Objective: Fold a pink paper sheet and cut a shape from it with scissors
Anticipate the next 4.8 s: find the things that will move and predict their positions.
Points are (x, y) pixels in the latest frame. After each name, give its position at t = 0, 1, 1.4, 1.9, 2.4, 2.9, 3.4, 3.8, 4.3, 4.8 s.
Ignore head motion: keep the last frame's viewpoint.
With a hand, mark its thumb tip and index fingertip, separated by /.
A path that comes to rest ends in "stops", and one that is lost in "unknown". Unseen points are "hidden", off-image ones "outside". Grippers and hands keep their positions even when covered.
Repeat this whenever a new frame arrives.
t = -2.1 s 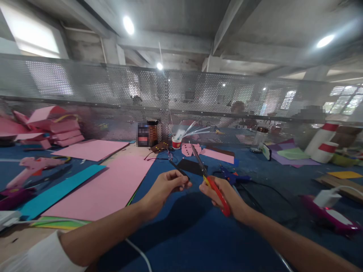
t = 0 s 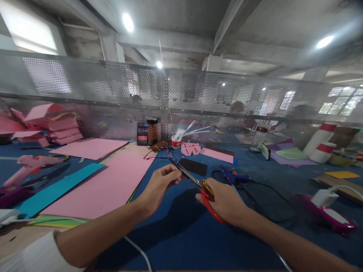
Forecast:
red and yellow scissors: (202, 188) (203, 188) (203, 189) (203, 190) (203, 190) (204, 190) (207, 179) (208, 178) (209, 178) (211, 175)
narrow black paper strip: (179, 168) (179, 168) (179, 169) (179, 169) (179, 169) (180, 169) (184, 175) (187, 180) (192, 185) (197, 188)
left hand: (183, 173)/(181, 177) (181, 174)/(181, 176) (181, 175)/(182, 177) (182, 175)/(181, 177) (182, 174)/(181, 177) (183, 174)/(181, 177) (188, 178)/(185, 184) (193, 185)/(191, 188) (191, 180)/(190, 184) (194, 189)/(195, 190)
right hand: (199, 196)/(207, 193) (200, 195)/(208, 193) (200, 195)/(208, 193) (200, 193)/(208, 194) (202, 193)/(209, 195) (202, 192)/(209, 194) (198, 189)/(204, 193) (200, 188)/(203, 193) (203, 190)/(207, 193) (204, 186)/(207, 189)

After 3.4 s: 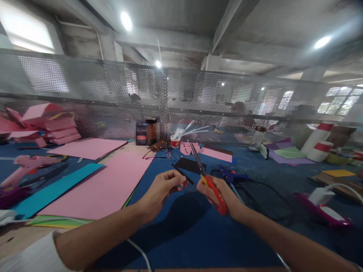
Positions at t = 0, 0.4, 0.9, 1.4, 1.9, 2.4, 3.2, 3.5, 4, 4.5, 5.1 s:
red and yellow scissors: (206, 178) (206, 177) (208, 177) (209, 174) (209, 174) (210, 175) (205, 182) (205, 180) (202, 184) (199, 190) (198, 192)
narrow black paper strip: (183, 174) (186, 180) (191, 184) (196, 187) (196, 189) (196, 189) (194, 193) (186, 191) (166, 180) stops
left hand: (187, 178)/(184, 183) (192, 184)/(190, 188) (190, 179)/(189, 183) (193, 188)/(194, 189) (195, 190)/(191, 192) (195, 190)/(192, 192) (197, 195)/(195, 194) (194, 188)/(191, 190) (174, 173)/(175, 176) (174, 175)/(174, 176) (174, 176)/(174, 177)
right hand: (197, 188)/(202, 192) (199, 187)/(202, 192) (202, 189)/(206, 192) (203, 185)/(206, 188) (204, 185)/(206, 188) (204, 185)/(206, 189) (199, 190)/(202, 194) (199, 190)/(202, 192) (200, 191)/(207, 190) (198, 196)/(203, 192) (197, 196)/(203, 196)

